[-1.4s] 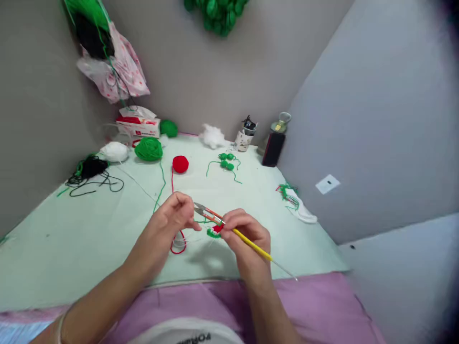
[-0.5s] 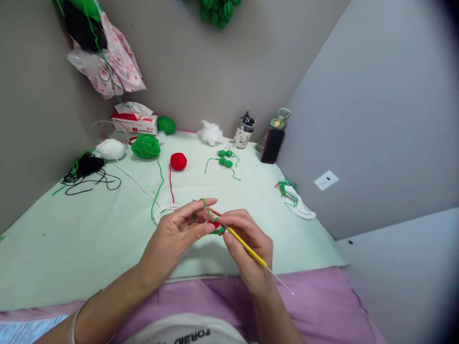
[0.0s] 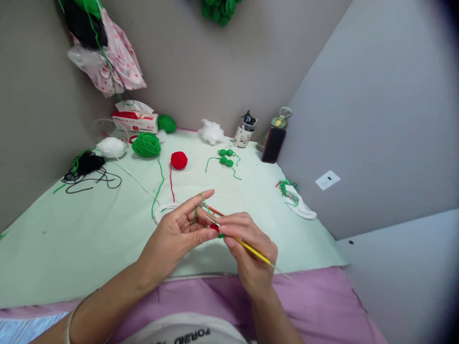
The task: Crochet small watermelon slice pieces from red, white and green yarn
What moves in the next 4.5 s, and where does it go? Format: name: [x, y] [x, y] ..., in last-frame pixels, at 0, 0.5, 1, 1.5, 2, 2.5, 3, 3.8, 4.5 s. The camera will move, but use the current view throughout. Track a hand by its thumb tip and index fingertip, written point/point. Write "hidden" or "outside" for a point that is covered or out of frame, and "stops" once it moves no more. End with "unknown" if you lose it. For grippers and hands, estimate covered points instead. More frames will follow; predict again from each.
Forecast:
yellow-handled crochet hook: [252, 250] [243, 284] [245, 289] [250, 274] [233, 297] [252, 260] [248, 274] [265, 252] [265, 238]
crocheted watermelon slice: [217, 230] [209, 224] [207, 220] [206, 221] [208, 223] [214, 223] [212, 227] [204, 222] [219, 229]
left hand: [223, 228]/[214, 190] [214, 221]/[204, 186] [204, 221]/[200, 189] [202, 224]/[206, 197] [213, 222]/[210, 196] [214, 223]/[208, 197] [218, 223]/[220, 198] [206, 222]/[214, 201] [221, 224]/[222, 206]
right hand: [225, 236]/[217, 230] [227, 249]/[212, 239] [225, 256]/[209, 248] [227, 245]/[212, 242] [216, 256]/[201, 244] [229, 246]/[216, 242] [227, 244]/[217, 234] [240, 241]/[230, 234] [240, 228]/[229, 224]

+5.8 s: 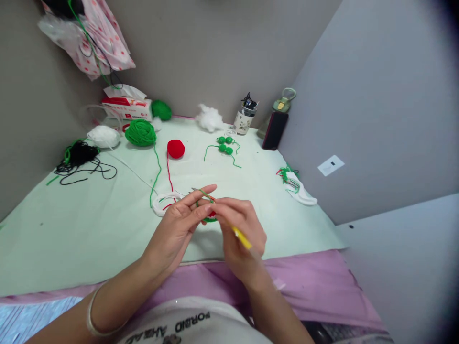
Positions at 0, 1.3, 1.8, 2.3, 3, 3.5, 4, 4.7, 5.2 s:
yellow-handled crochet hook: [242, 238] [260, 216] [268, 211] [250, 224] [258, 213] [261, 206] [261, 213] [256, 242] [274, 211]
crocheted watermelon slice: [210, 216] [213, 220] [208, 219] [215, 221] [219, 217] [218, 218] [213, 221] [214, 220] [208, 225]
left hand: [215, 201]/[217, 187] [222, 207]/[223, 191] [216, 202]/[220, 193] [222, 204]/[221, 190] [224, 206]/[217, 184] [197, 190]/[204, 175] [220, 203]/[219, 178] [222, 201]/[210, 173] [220, 209]/[221, 181]
right hand: [220, 216]/[208, 206] [234, 208]/[224, 205] [249, 204]/[240, 205] [226, 213]/[218, 203] [236, 206]/[226, 203] [244, 203]/[234, 204] [238, 206]/[227, 204] [228, 217]/[222, 210] [257, 206]/[247, 207]

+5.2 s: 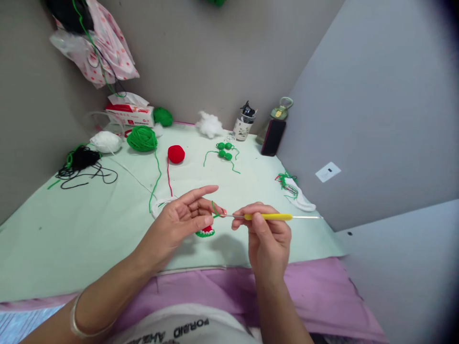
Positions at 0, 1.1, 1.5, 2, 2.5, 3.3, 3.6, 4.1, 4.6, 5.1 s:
yellow-handled crochet hook: [270, 217] [262, 228] [232, 267] [252, 240] [226, 249] [271, 225] [265, 212] [260, 227] [260, 226] [283, 208]
left hand: [218, 215]/[220, 187] [218, 214]/[214, 198] [216, 207]/[208, 187] [216, 208]/[208, 186] [215, 205]/[211, 190] [220, 208]/[212, 187] [220, 213]/[217, 192] [224, 218]/[218, 202] [217, 219]/[216, 198] [221, 216]/[220, 205]
right hand: [254, 212]/[244, 213] [239, 220]/[228, 217] [219, 230]/[208, 219] [229, 225]/[217, 215] [216, 226]/[205, 216] [251, 217]/[240, 214] [252, 210]/[242, 213] [235, 217]/[227, 214] [238, 216]/[228, 215] [264, 195]/[255, 190]

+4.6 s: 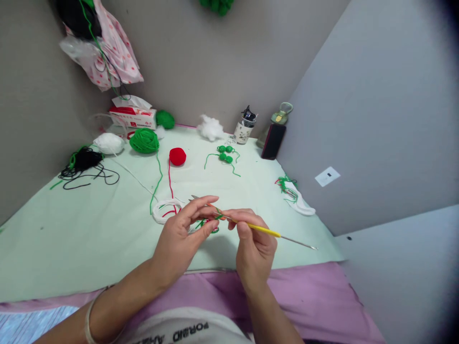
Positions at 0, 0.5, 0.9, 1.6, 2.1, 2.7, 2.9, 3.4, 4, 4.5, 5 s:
yellow-handled crochet hook: [261, 229] [283, 211] [243, 171] [235, 171] [239, 174] [228, 178] [229, 175] [243, 173] [224, 181] [215, 183] [245, 166]
crocheted watermelon slice: [213, 227] [211, 236] [196, 191] [193, 195] [204, 191] [198, 200] [198, 204] [205, 189] [204, 184] [204, 191] [237, 169]
left hand: [219, 221]/[218, 201] [223, 219]/[221, 208] [218, 186]/[218, 190] [207, 187]/[202, 191] [209, 188]/[211, 185] [210, 189]/[207, 201] [214, 193]/[203, 206] [207, 187]/[208, 184] [205, 179]/[203, 183] [206, 182]/[201, 190] [163, 148]/[165, 156]
right hand: [240, 218]/[230, 217] [265, 198]/[256, 193] [226, 171]/[222, 169] [220, 170]/[221, 183] [229, 164]/[226, 177] [216, 171]/[216, 186] [213, 174]/[218, 189] [235, 162]/[232, 171] [207, 181]/[209, 186] [204, 188]/[206, 189] [235, 167]/[237, 164]

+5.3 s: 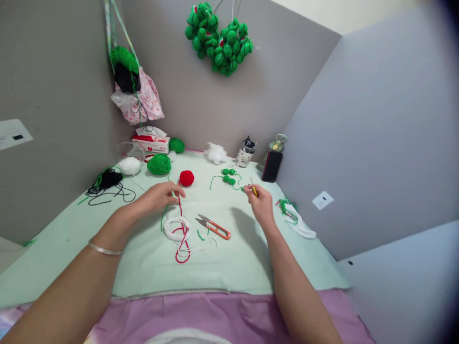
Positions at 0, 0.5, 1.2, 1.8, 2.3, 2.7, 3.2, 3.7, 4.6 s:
yellow-handled crochet hook: [255, 191] [199, 190] [235, 192] [240, 196] [307, 212] [297, 211] [215, 187] [209, 189] [207, 191]
red yarn ball: [186, 178] [186, 178] [186, 178] [186, 178] [186, 178] [184, 182] [202, 188] [201, 192] [202, 197]
left hand: [182, 200]/[180, 197] [187, 186]/[186, 187] [167, 167]/[166, 165] [184, 179]/[183, 180] [188, 199]/[190, 196] [188, 186]/[187, 177] [199, 194]/[196, 186] [197, 192]/[196, 191] [200, 198]/[195, 197]
right hand: [244, 188]/[244, 190] [187, 191]/[184, 197] [225, 192]/[223, 196] [231, 194]/[228, 198] [299, 199]/[303, 203] [287, 206]/[286, 205] [203, 196]/[206, 181] [198, 198]/[200, 186] [202, 203]/[197, 190]

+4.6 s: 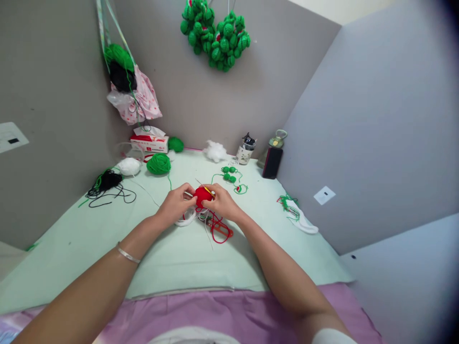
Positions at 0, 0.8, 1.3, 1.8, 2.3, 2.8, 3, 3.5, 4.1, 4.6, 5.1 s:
yellow-handled crochet hook: [208, 190] [210, 186] [215, 197] [220, 208] [234, 211] [250, 207] [271, 209] [242, 231] [249, 226] [257, 234] [257, 230]
red yarn ball: [203, 196] [200, 196] [192, 177] [184, 159] stops
left hand: [201, 197]/[196, 196] [194, 186]/[195, 183] [171, 173]/[173, 171] [175, 176]/[173, 173] [201, 210]/[203, 212] [225, 227]/[223, 229] [217, 219]/[213, 220] [227, 225]/[222, 230] [226, 218]/[224, 227] [227, 222]/[228, 229] [229, 230]/[230, 232]
right hand: [204, 202]/[198, 189] [201, 190]/[207, 194] unknown

